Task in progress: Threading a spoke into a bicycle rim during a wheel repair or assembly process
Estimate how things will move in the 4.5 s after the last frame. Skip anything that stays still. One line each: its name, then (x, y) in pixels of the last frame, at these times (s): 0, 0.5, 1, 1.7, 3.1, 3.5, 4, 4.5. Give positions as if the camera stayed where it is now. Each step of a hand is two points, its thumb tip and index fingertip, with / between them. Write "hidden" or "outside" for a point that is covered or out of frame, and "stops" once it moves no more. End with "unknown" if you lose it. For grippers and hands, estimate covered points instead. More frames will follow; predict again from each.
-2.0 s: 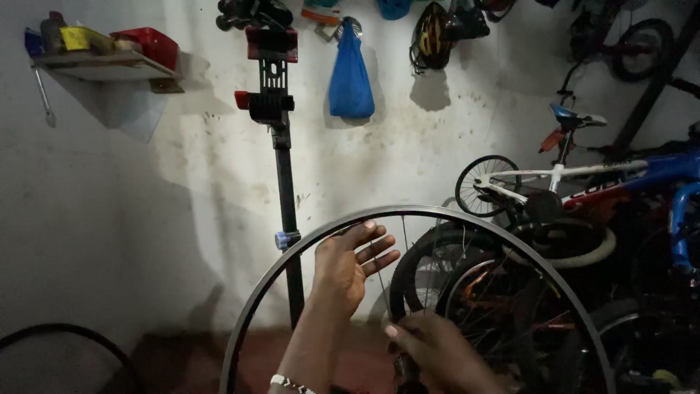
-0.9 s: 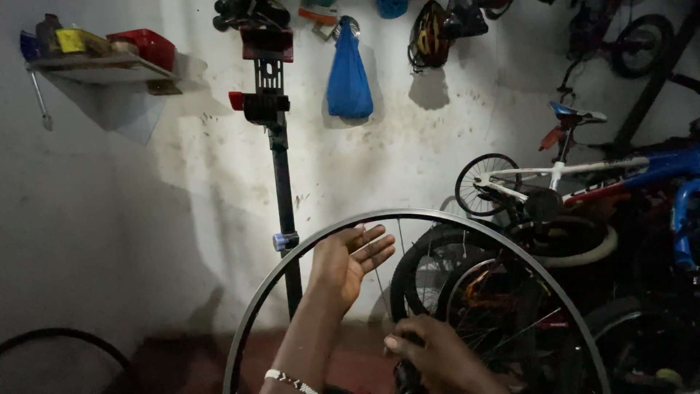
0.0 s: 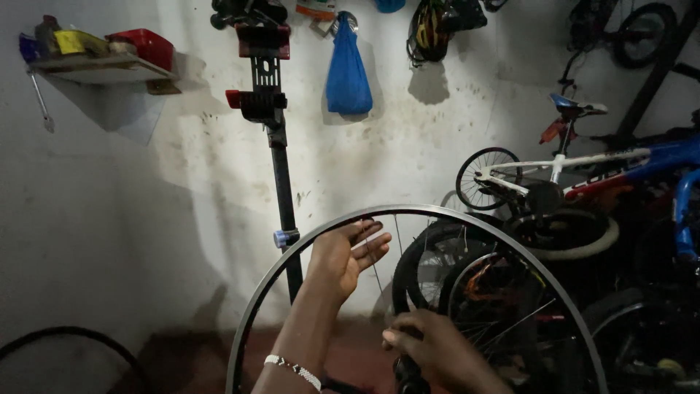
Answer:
left hand: (360, 225)/(370, 223) (362, 225)/(369, 224) (369, 219)/(369, 221) (364, 222)/(367, 219) (365, 225)/(370, 224) (372, 221)/(373, 224) (336, 206)/(340, 208) (337, 211)/(341, 212)
right hand: (387, 335)/(387, 345) (389, 335)/(392, 349) (386, 336)/(391, 350) (389, 336)/(392, 349) (390, 339)/(396, 353) (392, 342)/(398, 352) (392, 341)/(393, 350) (411, 263)/(422, 264)

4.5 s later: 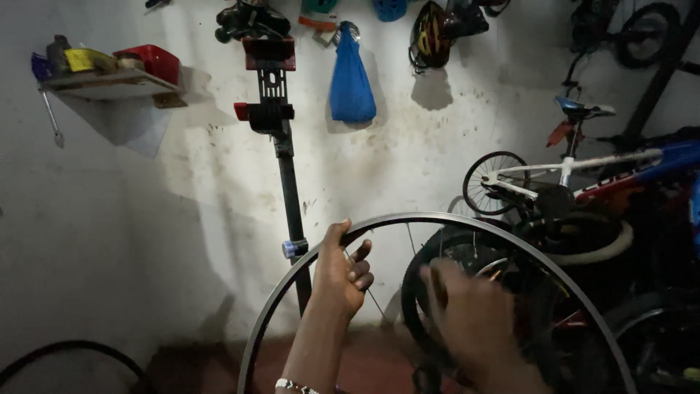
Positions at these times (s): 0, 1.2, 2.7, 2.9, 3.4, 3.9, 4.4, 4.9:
thin metal spoke: (377, 304) (379, 306) (430, 310) (434, 308) (445, 282) (444, 284) stops
left hand: (345, 224)/(349, 224) (355, 230)/(365, 236) (460, 310)/(460, 324) (442, 326)/(443, 314) (443, 327)/(440, 305) (440, 329)/(430, 303) stops
right hand: (422, 275)/(434, 276) (381, 222)/(373, 221) (406, 179)/(410, 185) (436, 176)/(432, 177) (444, 227)/(438, 231) stops

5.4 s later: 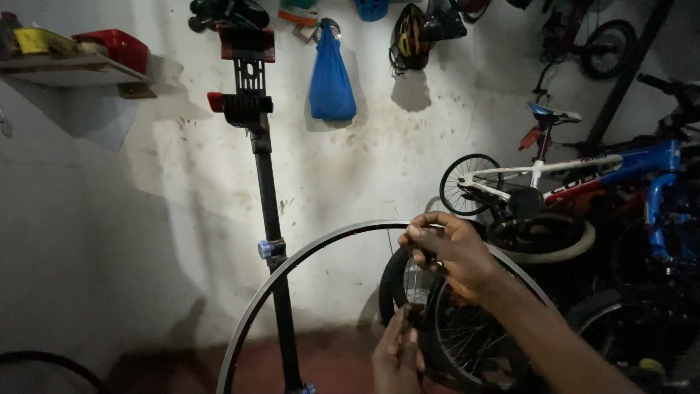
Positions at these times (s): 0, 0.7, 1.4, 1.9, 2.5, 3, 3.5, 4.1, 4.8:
left hand: (414, 329)/(408, 305) (410, 326)/(418, 306) (403, 329)/(413, 309) (406, 332)/(409, 306) (408, 328)/(417, 309) (408, 329)/(413, 308) (404, 334)/(405, 310) (378, 352)/(372, 348) (409, 329)/(414, 327)
right hand: (409, 228)/(414, 230) (408, 238)/(421, 231) (399, 244)/(393, 234) (398, 244)/(411, 239) (400, 245)/(415, 244) (395, 245)/(391, 231) (395, 246)/(396, 236) (413, 237)/(412, 227) (412, 235)/(409, 223)

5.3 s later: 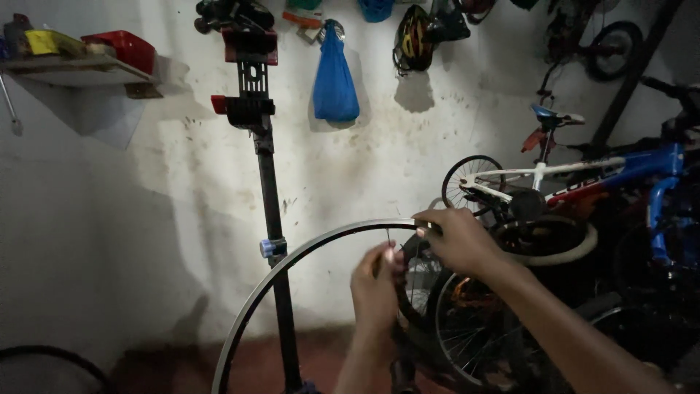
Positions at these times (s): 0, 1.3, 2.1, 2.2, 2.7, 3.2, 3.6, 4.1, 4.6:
silver bicycle wheel rim with hub: (396, 223) (386, 218) stops
thin metal spoke: (395, 276) (380, 289) stops
left hand: (391, 256)/(398, 245) (361, 235)/(372, 233) (359, 235)/(365, 237) (356, 236)/(367, 235) (360, 235)/(364, 237) (356, 237)/(370, 235) (366, 234)/(363, 236) (361, 235)/(373, 231) (368, 234)/(355, 238)
right hand: (419, 231)/(415, 217) (385, 219)/(380, 211) stops

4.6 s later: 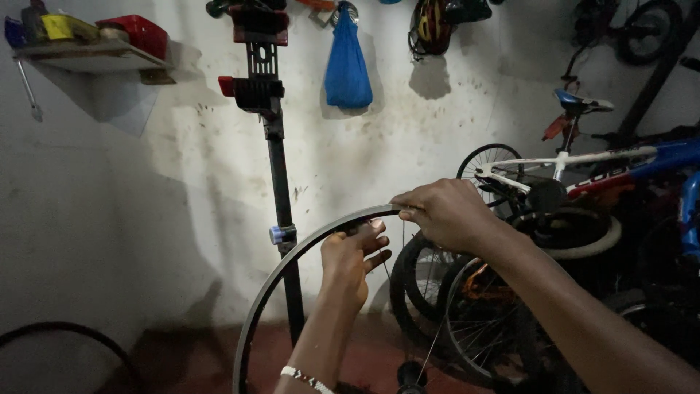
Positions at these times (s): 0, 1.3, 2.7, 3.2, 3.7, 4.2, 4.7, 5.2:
silver bicycle wheel rim with hub: (396, 209) (398, 209) (397, 209) (400, 209) (400, 209) (399, 208) (397, 206) (411, 207)
thin metal spoke: (389, 280) (391, 281) (392, 281) (393, 282) (395, 283) (370, 277) (379, 287) (382, 284)
left hand: (379, 224)/(366, 228) (382, 224)/(372, 229) (377, 224)/(377, 226) (374, 225)/(383, 225) (377, 229)/(374, 229) (377, 238)/(380, 246) (369, 226)/(358, 205) (369, 221)/(368, 213)
right hand: (401, 209)/(393, 201) (401, 209)/(393, 201) (402, 212)/(394, 203) (401, 213)/(395, 203) (403, 210)/(396, 202) (404, 212)/(394, 202) (384, 198)/(393, 208) (376, 207)/(360, 210)

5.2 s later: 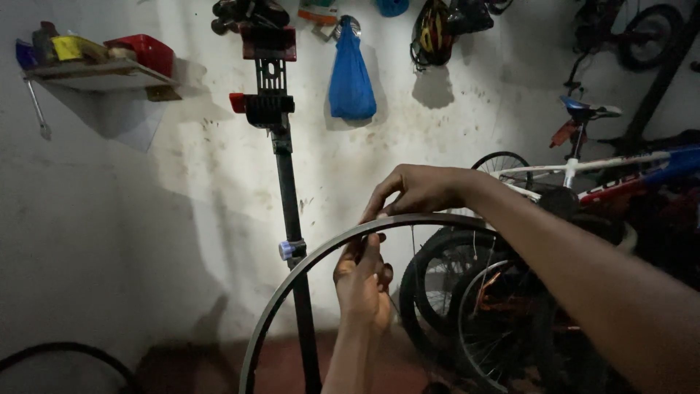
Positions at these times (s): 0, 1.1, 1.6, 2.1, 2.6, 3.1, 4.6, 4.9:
silver bicycle wheel rim with hub: (416, 219) (417, 216) (423, 220) (427, 222) (437, 227) (432, 227) (420, 219) (423, 221)
thin metal spoke: (388, 298) (400, 326) (386, 306) (389, 311) (391, 318) (395, 321) (397, 329) (384, 328)
left hand: (374, 234)/(373, 225) (415, 324)/(426, 369) (419, 342)/(422, 310) (432, 311)/(415, 320) (434, 315)/(443, 359) (426, 312)/(415, 289) (423, 325)/(420, 358) (415, 361)/(410, 393)
right hand: (381, 221)/(365, 223) (412, 162)/(408, 173) (396, 251)/(395, 251) (373, 271)/(362, 270) (376, 281)/(367, 284) (380, 281)/(375, 290) (374, 303)/(375, 296) (365, 309)/(347, 293)

